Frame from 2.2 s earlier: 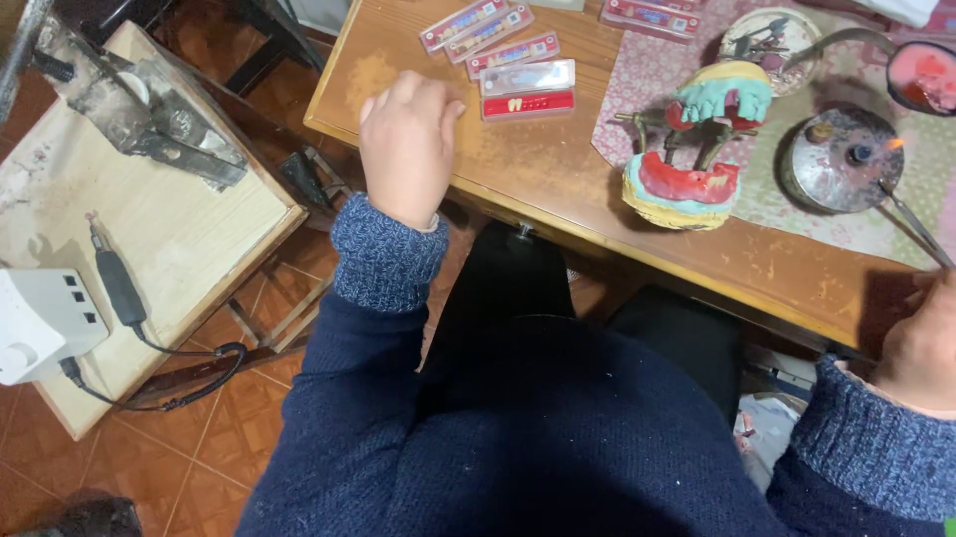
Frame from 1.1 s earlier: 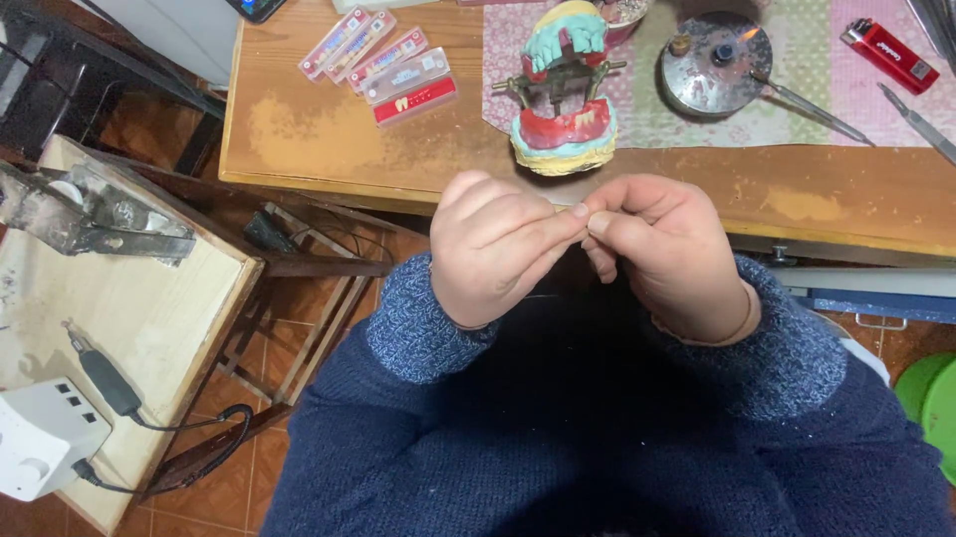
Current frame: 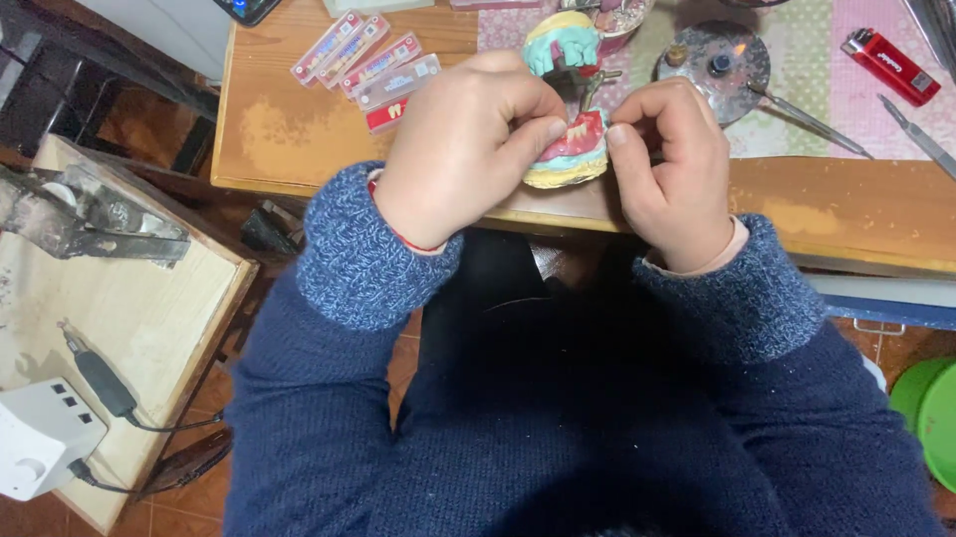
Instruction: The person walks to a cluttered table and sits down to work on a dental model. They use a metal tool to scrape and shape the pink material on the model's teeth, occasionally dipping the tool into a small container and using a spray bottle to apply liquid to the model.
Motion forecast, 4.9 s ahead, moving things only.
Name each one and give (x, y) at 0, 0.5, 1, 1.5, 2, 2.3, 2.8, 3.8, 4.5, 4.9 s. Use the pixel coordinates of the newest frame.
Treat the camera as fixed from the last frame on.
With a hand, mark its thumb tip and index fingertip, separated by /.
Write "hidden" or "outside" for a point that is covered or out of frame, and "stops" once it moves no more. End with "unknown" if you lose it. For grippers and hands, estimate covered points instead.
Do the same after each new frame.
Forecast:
dental model on hinged articulator: (566, 101) (564, 99) (562, 99) (543, 101) (540, 106) (572, 97) (568, 107) (557, 112) stops
metal wax spatula: (811, 122) (811, 122) (811, 122) (811, 122) (811, 122) (811, 122) (892, 76) (654, 230) (641, 238) (636, 238)
left hand: (558, 127)/(551, 118) (565, 130)/(542, 122) (559, 118)/(539, 118) (555, 206)/(550, 117) (556, 211)/(547, 130) (563, 208)/(555, 122) (572, 211)/(563, 131) (572, 215)/(563, 138) stops
right hand: (615, 127)/(628, 128) (610, 125)/(621, 122) (612, 128)/(623, 124) (565, 186)/(565, 168) (557, 197)/(549, 170) (725, 128)/(736, 124) (855, 124)/(842, 117) (639, 227)/(628, 206) (609, 253)/(602, 208) (604, 256)/(600, 211)

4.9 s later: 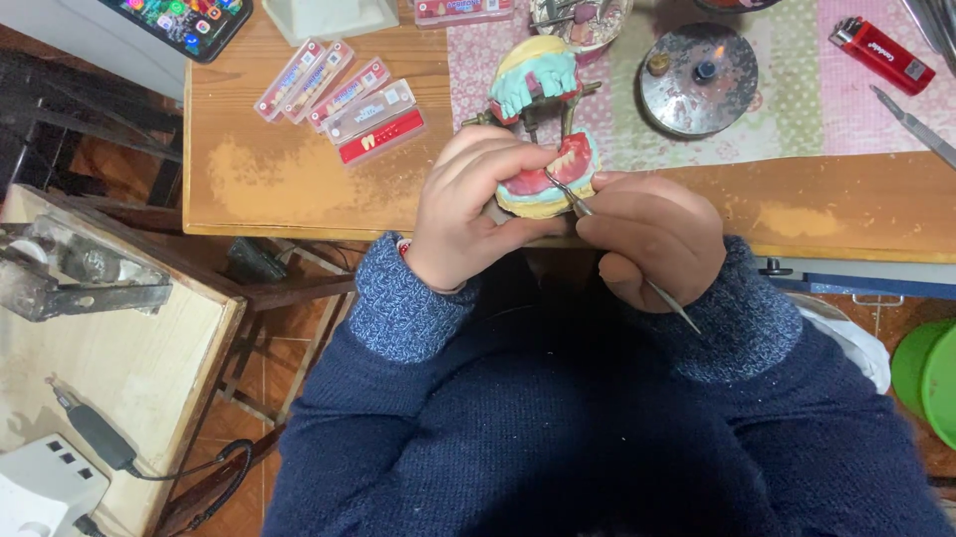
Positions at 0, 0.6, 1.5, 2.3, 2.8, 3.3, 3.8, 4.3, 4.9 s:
right hand: (593, 271)/(587, 223) (588, 270)/(585, 223) (596, 278)/(589, 224) (594, 273)/(588, 222) (594, 271)/(587, 221) (597, 275)/(588, 222) (594, 275)/(587, 222) (604, 276)/(594, 224) (619, 243)/(602, 228)

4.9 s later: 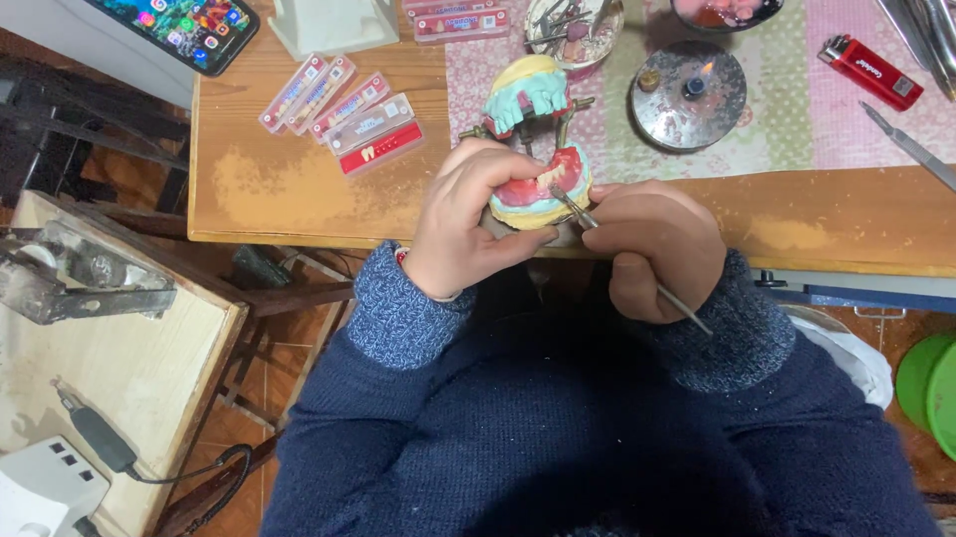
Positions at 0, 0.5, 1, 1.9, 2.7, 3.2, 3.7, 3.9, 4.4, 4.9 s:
metal wax spatula: (632, 261) (662, 246) (775, 158) (868, 82) hidden hidden hidden hidden hidden hidden
left hand: (548, 232)/(532, 168) (549, 232)/(531, 164) (548, 227)/(526, 151) (555, 219)/(538, 137) (557, 221)/(542, 139) (662, 277)/(660, 251) (692, 227)/(660, 193) stops
right hand: (613, 249)/(597, 235) (655, 220)/(620, 224) (799, 136)/(757, 143) (864, 131)/(892, 40) (731, 136)/(766, 79) (705, 135)/(730, 81) (710, 135)/(737, 107) (714, 135)/(741, 120) (710, 147)/(730, 74) (707, 141)/(732, 98)

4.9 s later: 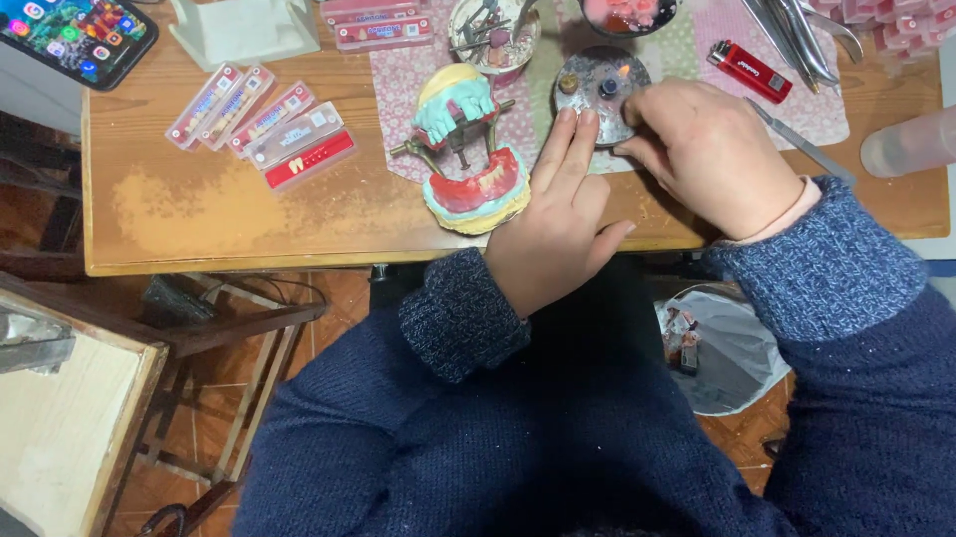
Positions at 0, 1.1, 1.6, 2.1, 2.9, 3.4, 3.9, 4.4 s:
dental model on hinged articulator: (468, 149) (468, 149) (468, 149) (468, 149) (468, 149) (468, 149) (468, 149) (502, 136)
metal wax spatula: hidden (624, 142) hidden hidden (736, 129) stops
translucent spray bottle: (911, 145) (911, 145) (911, 145) (911, 145) (911, 145) (911, 145) outside (599, 213)
round metal alcohol burner: (602, 95) (599, 98) (602, 94) (602, 96) (606, 93) (647, 83) stops
black ladle with pink wax: (629, 13) (629, 13) (629, 13) (629, 13) (626, 5) (710, 4) stops
left hand: (624, 229)/(591, 192) (623, 226)/(590, 192) (622, 226)/(590, 195) (621, 226)/(589, 196) (621, 229)/(588, 208) (604, 261)/(584, 246) (520, 231)/(449, 187) (518, 220)/(472, 139)
right hand: (622, 150)/(637, 112) (628, 149)/(651, 120) (621, 150)/(634, 130) (618, 153)/(620, 120) (684, 9)/outside (793, 62)/(819, 83) (904, 160)/outside (587, 251)/(611, 176)

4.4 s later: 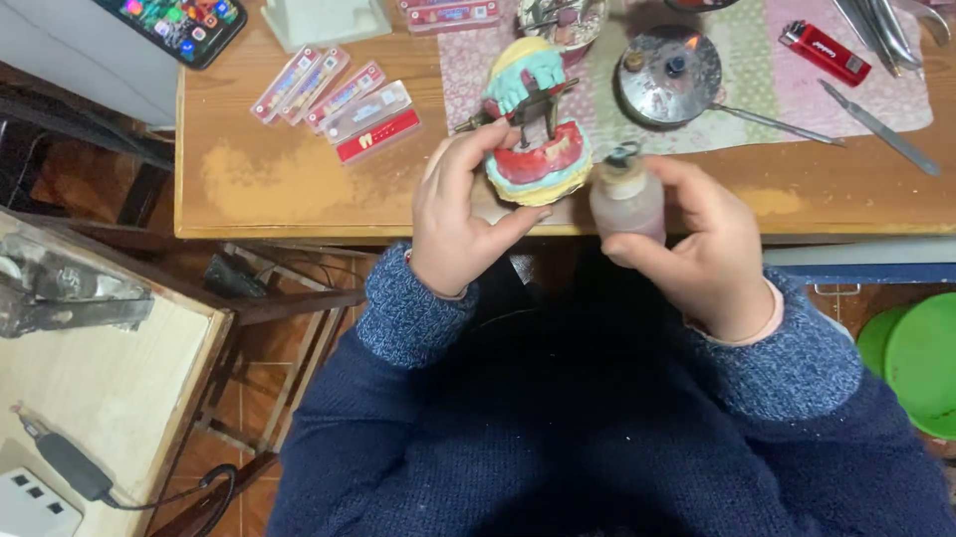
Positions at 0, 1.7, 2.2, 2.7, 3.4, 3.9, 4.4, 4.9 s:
dental model on hinged articulator: (532, 122) (554, 120) (579, 113) (578, 123) (581, 142) (579, 146) (579, 141) (573, 135)
left hand: (545, 208)/(500, 125) (556, 196)/(538, 128) (552, 190)/(514, 136) (543, 70)/(567, 35) (557, 116)/(573, 79) (558, 118)/(570, 80) (558, 112)/(572, 79) (542, 98)/(557, 67)

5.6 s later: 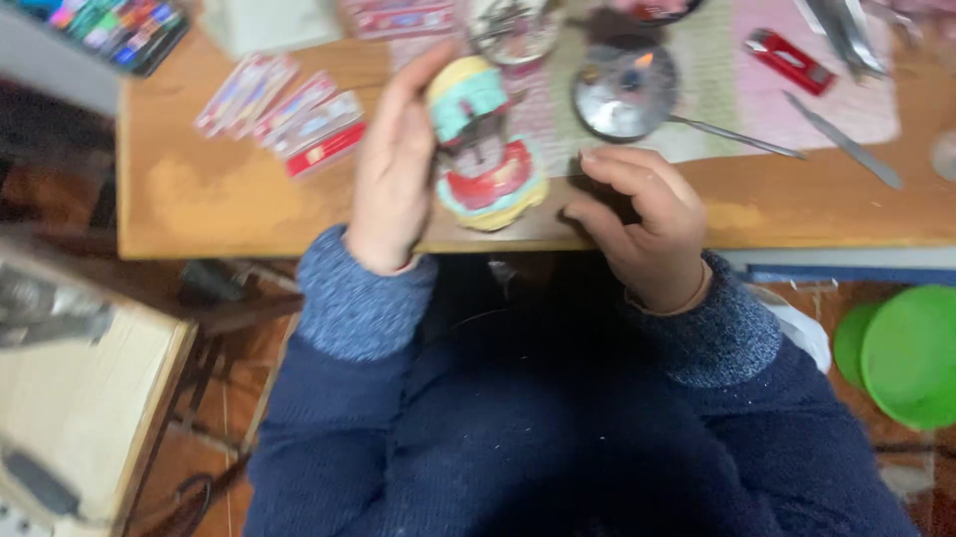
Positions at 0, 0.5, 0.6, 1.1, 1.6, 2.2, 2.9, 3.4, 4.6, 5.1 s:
metal wax spatula: (738, 137) (736, 138) (743, 138) (786, 184) (732, 145) (734, 146) (735, 142) (728, 135) (757, 103) (674, 220)
left hand: (426, 109)/(454, 67) (459, 130)/(430, 63) (462, 134)/(430, 61) (520, 241)/(483, 173) (538, 244)/(506, 173) (539, 245)/(505, 173) (537, 243)/(504, 173) (538, 241)/(501, 174) (534, 236)/(504, 176) (535, 238)/(498, 185)
right hand: (574, 197)/(597, 163) (768, 160)/(768, 167) (774, 169)/(775, 174) (739, 159)/(747, 135) (719, 134)/(708, 121) (721, 137)/(709, 126) (731, 130)/(714, 124) (734, 125)/(712, 118) (758, 96)/(735, 83) (644, 191)/(644, 177)

